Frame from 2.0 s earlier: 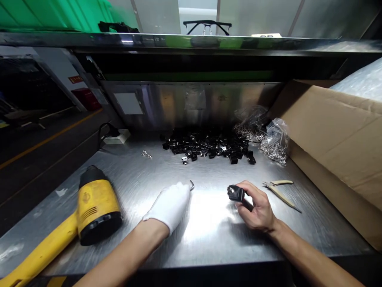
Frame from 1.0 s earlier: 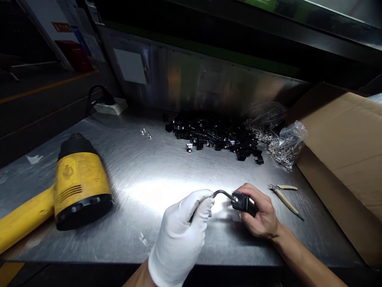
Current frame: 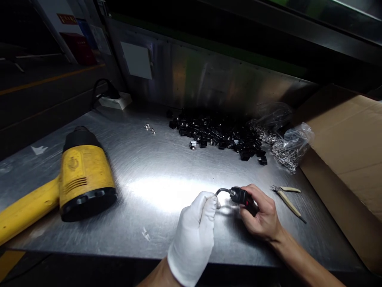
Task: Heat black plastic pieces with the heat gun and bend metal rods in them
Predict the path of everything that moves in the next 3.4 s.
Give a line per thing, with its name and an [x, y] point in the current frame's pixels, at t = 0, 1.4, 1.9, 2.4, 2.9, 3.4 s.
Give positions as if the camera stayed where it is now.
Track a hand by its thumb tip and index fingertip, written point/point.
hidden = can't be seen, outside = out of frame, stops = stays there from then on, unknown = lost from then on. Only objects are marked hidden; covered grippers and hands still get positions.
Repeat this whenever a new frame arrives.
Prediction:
L-shaped metal bending tool: [217, 193] [225, 191] [228, 182] [218, 179] [215, 183] hidden
red and black pliers: [250, 204] [254, 204] [258, 198] [249, 198] [244, 200] [244, 200]
black plastic piece with metal rod: [238, 195] [248, 193] [249, 186] [237, 189] [233, 193] [231, 192]
left hand: [212, 200]/[219, 215] [223, 199]/[231, 215] [226, 190]/[232, 207] [214, 182]/[216, 199] [211, 187]/[213, 204] unknown
right hand: [244, 207]/[239, 196] [248, 202]/[246, 192] [251, 199]/[249, 189] [247, 203]/[243, 193] [243, 206]/[238, 196] [243, 207]/[237, 196]

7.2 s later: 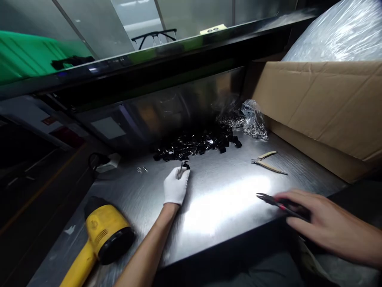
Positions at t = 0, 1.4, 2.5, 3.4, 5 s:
L-shaped metal bending tool: [180, 170] [198, 169] [195, 167] [183, 166] [185, 172]
red and black pliers: [284, 206] [214, 174] [215, 171] [214, 168] [212, 178]
black plastic piece with metal rod: [186, 166] [201, 172] [202, 170] [199, 162] [203, 166]
left hand: [189, 170]/[188, 170] [205, 177]/[199, 167] [206, 174]/[201, 167] [190, 169]/[187, 165] unknown
right hand: [278, 211]/[263, 198] [218, 178]/[220, 173] [220, 176]/[220, 174] [217, 175]/[214, 176] [222, 186]/[209, 187]

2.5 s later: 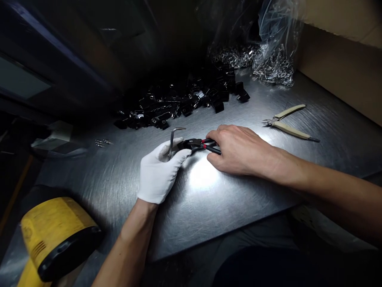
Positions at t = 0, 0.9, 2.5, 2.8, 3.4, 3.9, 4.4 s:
yellow heat gun: [54, 231] [54, 231] hidden outside [79, 268] [88, 248] [88, 248]
L-shaped metal bending tool: [172, 140] [141, 140] [142, 157] stops
red and black pliers: [205, 144] [204, 140] [200, 160] [206, 161] [202, 157] stops
black plastic piece with metal rod: [183, 146] [178, 134] [184, 141] [192, 140] stops
left hand: [191, 150]/[183, 139] [159, 147]/[157, 137] unknown
right hand: [213, 151]/[213, 147] [209, 152]/[203, 155] [217, 174]/[195, 174] [219, 175]/[196, 175] stops

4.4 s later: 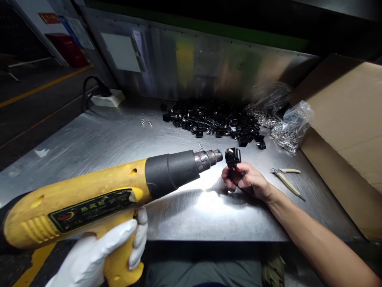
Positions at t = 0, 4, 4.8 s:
yellow heat gun: [107, 197] [107, 194] [112, 191]
black plastic piece with metal rod: [233, 156] [225, 157] [224, 158]

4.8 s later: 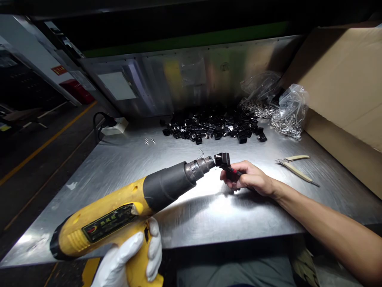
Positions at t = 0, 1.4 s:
left hand: [142, 232]/[155, 232] [168, 183]/[175, 187]

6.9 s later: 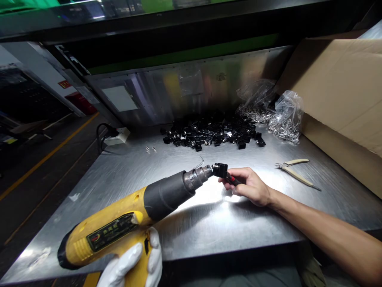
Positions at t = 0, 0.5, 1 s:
left hand: [142, 242]/[156, 241] [168, 193]/[178, 192] [141, 241]/[156, 246]

